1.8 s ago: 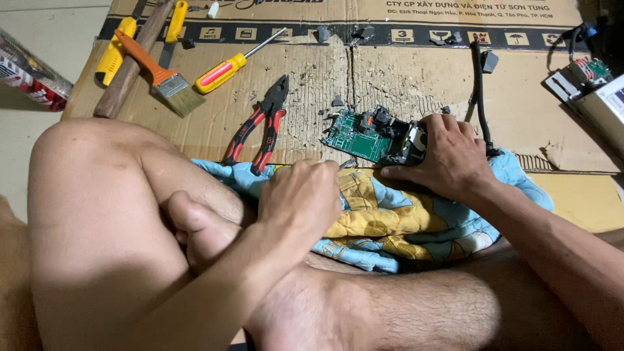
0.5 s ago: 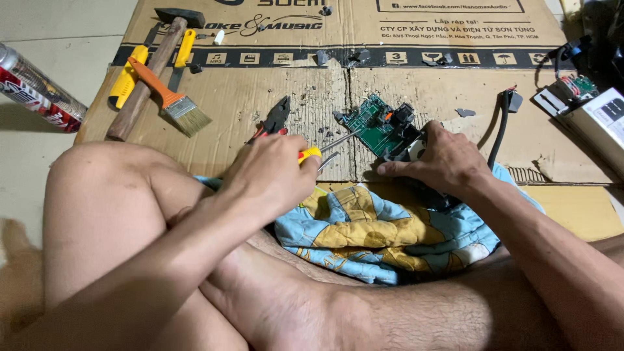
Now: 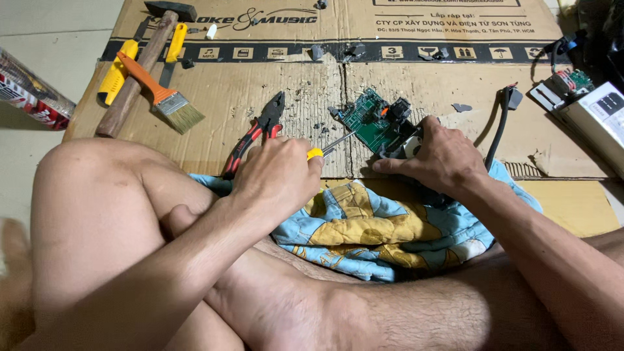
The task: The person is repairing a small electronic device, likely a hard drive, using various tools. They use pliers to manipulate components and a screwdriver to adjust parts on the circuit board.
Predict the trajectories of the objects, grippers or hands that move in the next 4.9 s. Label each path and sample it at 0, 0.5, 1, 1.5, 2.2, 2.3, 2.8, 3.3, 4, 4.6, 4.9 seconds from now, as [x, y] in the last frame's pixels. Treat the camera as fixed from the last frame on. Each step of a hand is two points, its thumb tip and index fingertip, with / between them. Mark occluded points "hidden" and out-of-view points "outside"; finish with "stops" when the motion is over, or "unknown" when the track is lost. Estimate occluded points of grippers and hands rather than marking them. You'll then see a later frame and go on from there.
yellow and red screwdriver: [315, 153] [309, 147] [260, 133] stops
small amber-handled screwdriver: [297, 176] [297, 176] [297, 176] [291, 161] [323, 159] [327, 158] [346, 157] hidden hidden [340, 124] [340, 134]
black device with green circuit board and cable: [402, 139] [399, 137] [384, 144] [380, 151] [376, 153] [377, 152] [374, 158] stops
left hand: [315, 160]/[304, 160] [313, 138]/[306, 157] [310, 171]/[302, 151] [292, 168]/[286, 174] [343, 172]/[347, 167] [348, 164]/[349, 158] [341, 181]/[350, 170] [326, 162]/[330, 153] [345, 154]/[347, 162] [332, 131]/[339, 126] [333, 143]/[338, 142]
right hand: [372, 169]/[423, 139] [378, 166]/[424, 142] [370, 163]/[404, 139] [356, 175]/[398, 134] [363, 186]/[390, 143] [362, 185]/[390, 144] [360, 193]/[386, 146] [355, 184]/[387, 146] stops

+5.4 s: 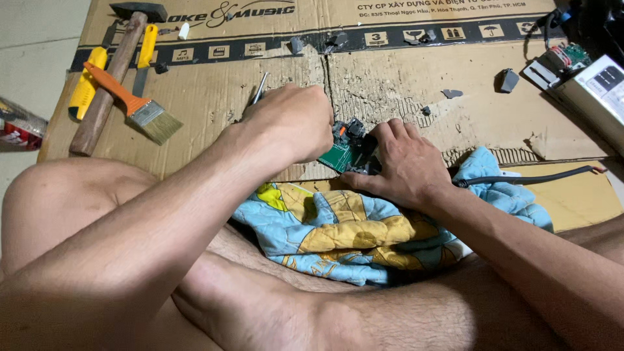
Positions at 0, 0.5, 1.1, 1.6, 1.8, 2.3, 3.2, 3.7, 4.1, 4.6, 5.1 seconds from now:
small amber-handled screwdriver: hidden hidden hidden [334, 143] hidden hidden [302, 140] [300, 159] [299, 173] [295, 166] [312, 144]
left hand: [318, 138]/[317, 143] [305, 135]/[311, 142] [329, 124]/[336, 126] [340, 191]/[333, 148] [326, 152]/[334, 150] [328, 143]/[332, 148] [299, 140]/[317, 137] [308, 134]/[312, 143] [299, 174]/[304, 173] [296, 168]/[300, 170] [300, 148]/[319, 158]
right hand: [343, 180]/[375, 140] [341, 181]/[376, 140] [342, 180]/[374, 141] [345, 179]/[378, 141] [344, 185]/[374, 141] [344, 184]/[374, 144] [340, 181]/[373, 143] [335, 175]/[373, 145] [342, 116]/[330, 98] [354, 90]/[376, 49] [364, 200]/[397, 143]

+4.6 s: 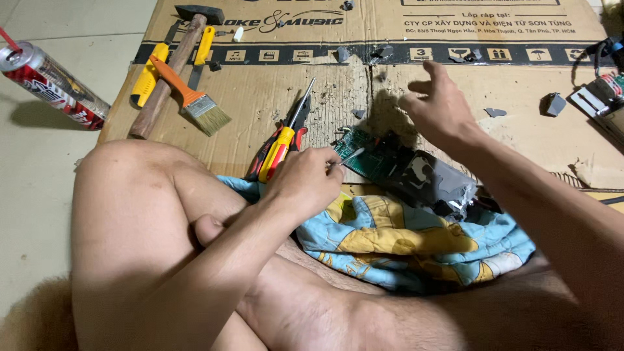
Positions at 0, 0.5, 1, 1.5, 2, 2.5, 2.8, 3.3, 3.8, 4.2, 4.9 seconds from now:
small amber-handled screwdriver: [337, 166] [359, 146] [361, 129] [369, 125] [358, 141] [347, 156] [361, 158] [367, 138] [361, 134] [363, 136] hidden
black device with green circuit board and cable: [405, 171] [407, 169] [406, 171] [405, 168] [402, 168] [402, 168] [407, 169] [408, 158] stops
left hand: [339, 168]/[341, 170] [348, 149]/[362, 161] [348, 113]/[348, 135] [359, 117]/[351, 131] [344, 140]/[350, 150] [356, 164]/[358, 163] [365, 161]/[365, 167] [360, 147]/[367, 145] [350, 132]/[362, 142] [355, 134]/[361, 143] [356, 125]/[369, 130]
right hand: [402, 99]/[427, 62] [398, 207]/[434, 156] [398, 210]/[434, 168] [388, 200]/[431, 167] [384, 199]/[434, 164] [386, 198]/[433, 163] [396, 201]/[434, 161] [388, 189]/[439, 152] stops

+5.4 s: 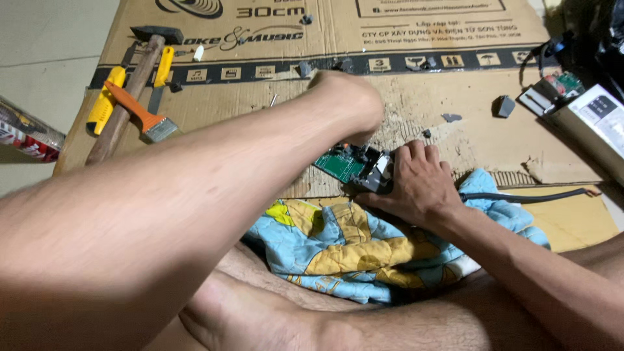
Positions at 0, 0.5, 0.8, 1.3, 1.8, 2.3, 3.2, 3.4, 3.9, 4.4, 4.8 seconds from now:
small amber-handled screwdriver: hidden hidden [335, 146] [310, 155] [319, 157] [327, 159] [324, 161] [329, 162] [332, 158] [335, 164] [326, 166]
left hand: [347, 133]/[345, 121] [321, 140]/[320, 144] [320, 159]/[326, 159] [306, 161]/[317, 159] [318, 140]/[318, 146] [325, 165]/[335, 159] [318, 165]/[322, 162] [323, 163]/[329, 165] [330, 160]/[341, 171] [332, 170]/[346, 184] [323, 168]/[346, 177]
right hand: [355, 200]/[399, 163] [352, 200]/[397, 161] [352, 199]/[397, 162] [353, 197]/[394, 157] [346, 192]/[394, 160] [348, 193]/[396, 161] [355, 198]/[393, 160] [353, 197]/[393, 160] [356, 197]/[393, 161] [360, 200]/[395, 164] [360, 202]/[390, 165]

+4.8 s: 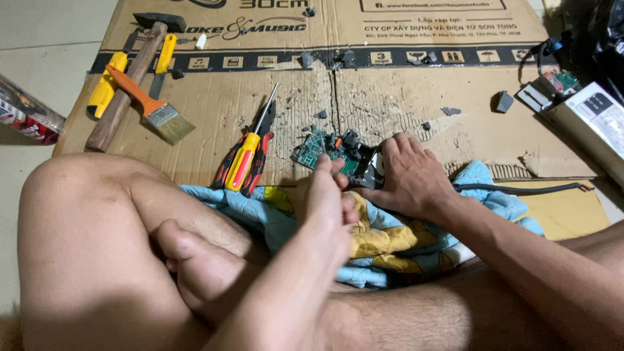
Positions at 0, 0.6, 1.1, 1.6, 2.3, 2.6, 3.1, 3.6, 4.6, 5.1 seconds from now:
small amber-handled screwdriver: [325, 156] [318, 125] [321, 128] [338, 130] [304, 156] [311, 159] [318, 158] [324, 156] [316, 124] [322, 122]
left hand: [322, 158]/[344, 168] [334, 146]/[320, 135] [329, 146]/[325, 135] [327, 147]/[333, 132] [298, 157]/[301, 167] [305, 161]/[309, 173] [320, 172]/[323, 176] [322, 163]/[327, 162] [335, 141]/[324, 133] [330, 138]/[327, 130]
right hand: [358, 194]/[388, 159] [356, 193]/[386, 157] [357, 194]/[386, 156] [355, 194]/[386, 155] [355, 192]/[386, 155] [342, 188]/[378, 150] stops

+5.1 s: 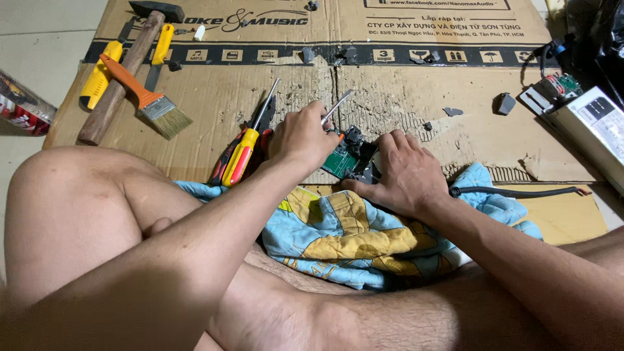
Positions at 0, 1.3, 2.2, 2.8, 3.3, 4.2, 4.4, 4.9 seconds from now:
yellow and red screwdriver: [250, 137] hidden [240, 132] [223, 114] [205, 118] stops
small amber-handled screwdriver: [323, 120] [289, 94] [221, 110] [199, 109] stops
red and black pliers: [253, 135] [253, 135] [253, 135] [258, 139] [257, 138] [261, 152] [275, 140] [307, 147]
black device with green circuit board and cable: [363, 160] [363, 161] [364, 162] [368, 172] [371, 172] [366, 162] stops
left hand: [329, 137]/[327, 128] [300, 103]/[297, 105] [250, 142]/[240, 138] [244, 136]/[240, 126] [270, 166]/[236, 137] [261, 169]/[240, 150] [265, 164]/[258, 148] [276, 167]/[272, 166]
right hand: [341, 183]/[380, 152] [342, 183]/[379, 151] [342, 183]/[380, 151] [334, 130]/[331, 124] [336, 137]/[337, 133] [369, 176]/[395, 160] [362, 180]/[396, 159] [362, 181]/[395, 161]

